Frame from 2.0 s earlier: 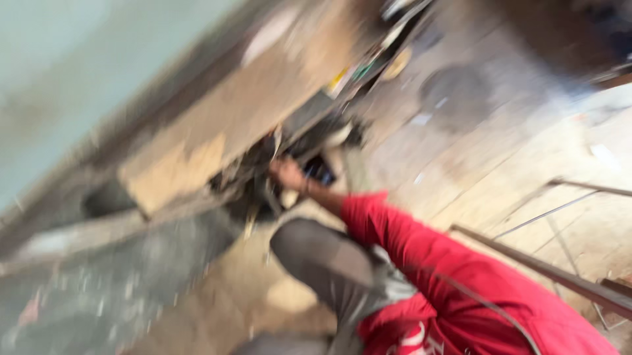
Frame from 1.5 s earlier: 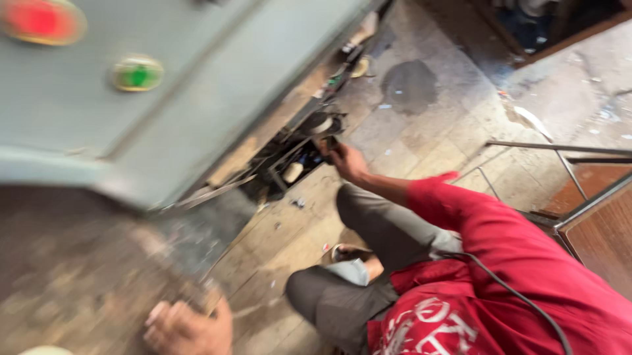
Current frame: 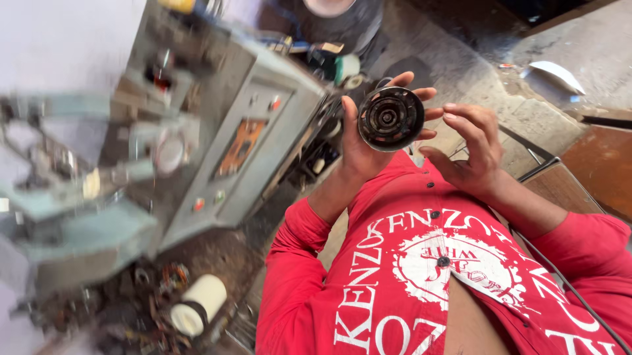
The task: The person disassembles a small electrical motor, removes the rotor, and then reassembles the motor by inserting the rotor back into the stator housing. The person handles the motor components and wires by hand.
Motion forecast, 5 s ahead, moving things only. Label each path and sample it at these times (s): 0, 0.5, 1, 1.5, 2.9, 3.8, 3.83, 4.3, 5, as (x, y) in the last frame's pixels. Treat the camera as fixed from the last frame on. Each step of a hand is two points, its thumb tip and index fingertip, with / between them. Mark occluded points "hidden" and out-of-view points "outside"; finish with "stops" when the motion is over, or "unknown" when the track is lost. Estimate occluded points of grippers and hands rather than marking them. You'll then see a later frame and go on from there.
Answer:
round dark metal motor end cover: (390, 118) (454, 132) outside outside outside hidden hidden hidden hidden
left hand: (339, 97)/(408, 77) (398, 113)/(427, 105) (376, 100)/(381, 102) (406, 39)/(406, 41) outside outside outside outside outside
right hand: (420, 147)/(448, 115) (432, 159)/(482, 100) outside outside outside outside outside outside outside

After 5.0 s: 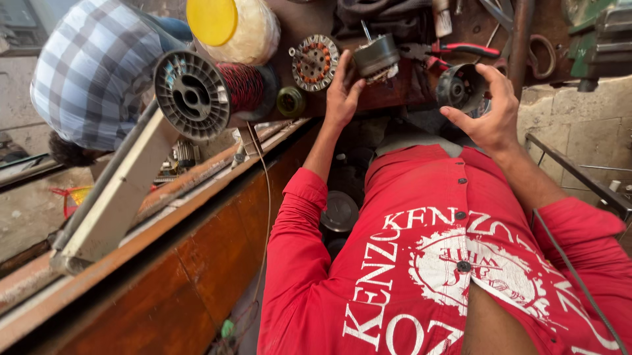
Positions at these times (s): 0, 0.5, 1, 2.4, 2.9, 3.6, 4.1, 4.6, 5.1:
round dark metal motor end cover: (462, 91) (413, 155) (355, 162) (380, 150) (365, 142) (378, 141) (361, 132) (354, 138) (350, 140)
cylindrical motor body with windings and shaft: (376, 57) (359, 59) stops
thin red lead wire: hidden hidden hidden hidden (448, 112) (446, 104) (414, 116) (384, 126) (384, 125)
left hand: (362, 80)/(346, 49) (380, 141)/(410, 130) (330, 154)/(348, 144) (368, 134)/(391, 131) (346, 127)/(373, 124) (359, 127)/(386, 124) (340, 128)/(357, 115) (334, 133)/(351, 117) (330, 135)/(348, 119)
right hand: (443, 108)/(481, 66) (420, 181)/(418, 133) (369, 118)/(377, 84) (415, 143)/(415, 144) (474, 113)/(472, 114) (465, 84)/(463, 78) (430, 99)/(431, 94) (397, 119)/(397, 118) (401, 126)/(400, 125)

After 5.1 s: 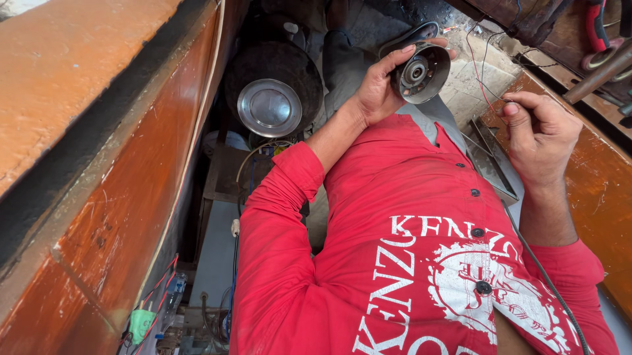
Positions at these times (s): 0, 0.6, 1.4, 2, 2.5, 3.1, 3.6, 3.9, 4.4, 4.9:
round dark metal motor end cover: (422, 73) (432, 79) (446, 79) (448, 77) (449, 73) (473, 49) (480, 66) (481, 63) (445, 55) (451, 46)
thin red lead wire: (483, 87) (489, 63) (484, 64) hidden hidden hidden (439, 90) (386, 81) (479, 23) (479, 23)
left hand: (409, 48)/(443, 42) (416, 51)/(457, 49) (430, 56)/(463, 38) (441, 63)/(466, 35) (437, 52)/(459, 35) (461, 62)/(452, 46) (411, 85)/(416, 77) (288, 80)/(290, 73) (407, 58)/(401, 22) (438, 27)/(464, 41)
right hand: (512, 106)/(509, 103) (505, 96)/(492, 90) (463, 103)/(463, 94) (449, 97)/(449, 89) (456, 92)/(457, 82) (450, 102)/(465, 83) (478, 94)/(478, 78) (477, 84)/(479, 71) (449, 85)/(454, 72) (436, 95)/(462, 61)

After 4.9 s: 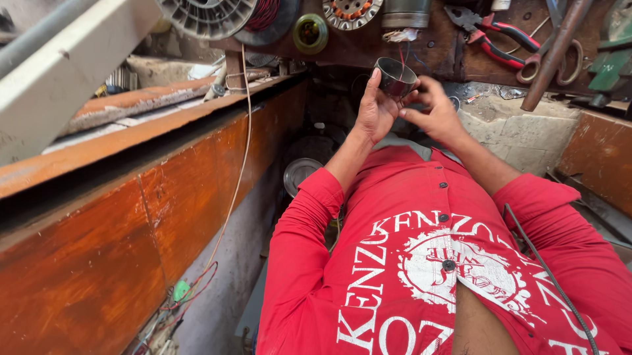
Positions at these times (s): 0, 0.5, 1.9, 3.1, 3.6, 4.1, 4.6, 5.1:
round dark metal motor end cover: (396, 78) (394, 74) (401, 70) (403, 64) (409, 58) (403, 51) (405, 45) (412, 52)
thin red lead wire: (402, 57) (402, 57) hidden hidden (404, 79) hidden hidden hidden
left hand: (374, 70)/(403, 71) (372, 64)/(400, 68) (381, 56)/(410, 67) (402, 78)/(406, 80) (405, 89)/(407, 90) (415, 89)/(417, 90) (408, 100)/(412, 100) (404, 68)/(374, 30)
right hand: (404, 113)/(416, 85) (429, 67)/(436, 55) (407, 82)/(422, 52) (411, 62)/(416, 42) (408, 55)/(429, 33) (394, 56)/(435, 24) (390, 56)/(431, 35) (404, 52)/(454, 33)

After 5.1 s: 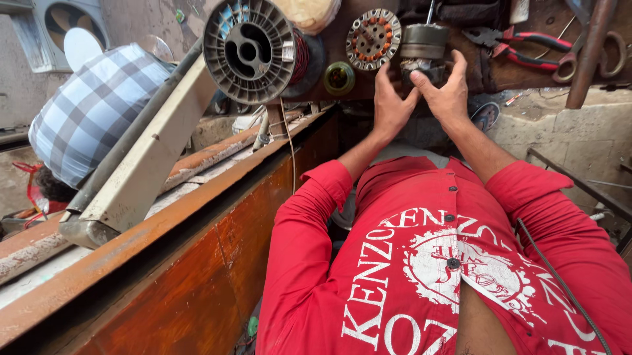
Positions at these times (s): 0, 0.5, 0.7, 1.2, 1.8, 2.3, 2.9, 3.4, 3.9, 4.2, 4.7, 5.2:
round dark metal motor end cover: (423, 73) (424, 65) (424, 63) (425, 78) (418, 88) (414, 104) (418, 107) (426, 111) (425, 112) (422, 110) (423, 108) (432, 107)
cylindrical motor body with windings and shaft: (424, 43) (426, 32) (426, 32) (437, 46) (426, 56) (438, 70) (455, 71) (478, 64) (487, 66) (479, 71) (466, 80) (473, 98)
left hand: (418, 87)/(384, 62) (445, 76)/(402, 73) (449, 66)/(402, 69) (446, 88)/(401, 74) (442, 102)/(393, 81) (441, 120)/(394, 89) (446, 127)/(401, 89) (449, 137)/(403, 91) (453, 137)/(406, 91) (453, 135)/(405, 90) (449, 135)/(408, 83) (454, 139)/(422, 79)
right hand: (415, 75)/(458, 49) (411, 44)/(445, 9) (414, 43)/(442, 14) (434, 43)/(441, 34) (438, 53)/(441, 35) (432, 91)/(449, 50) (443, 98)/(465, 49) (471, 90)/(476, 51) (463, 102)/(478, 47) (453, 110)/(479, 53) (448, 118)/(487, 61) (452, 133)/(512, 63)

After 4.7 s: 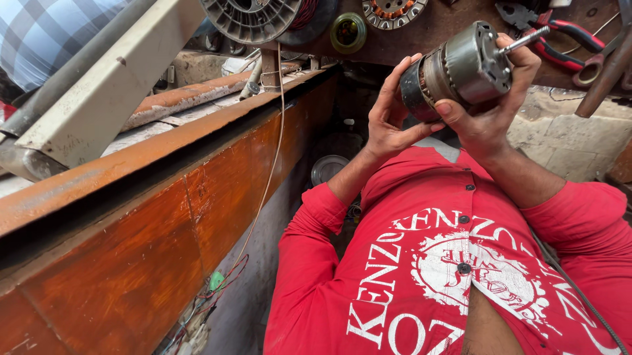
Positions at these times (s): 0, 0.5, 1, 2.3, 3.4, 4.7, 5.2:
round dark metal motor end cover: (418, 91) (426, 93) (437, 85) (452, 82) (454, 90) (458, 88) (458, 107)
cylindrical motor body with windings and shaft: (466, 67) (477, 81) (483, 83) (486, 102) (486, 108) (496, 102) (496, 114)
left hand: (438, 128)/(407, 58) (441, 134)/(424, 56) (434, 117)/(449, 45) (440, 102)/(470, 47) (447, 109)/(468, 56) (453, 96)/(486, 55) (454, 99)/(477, 57)
right hand: (441, 109)/(502, 50) (440, 127)/(529, 58) (442, 132)/(535, 64) (465, 149)/(521, 67) (472, 156)/(510, 82) (505, 125)/(518, 116) (525, 111)/(532, 109)

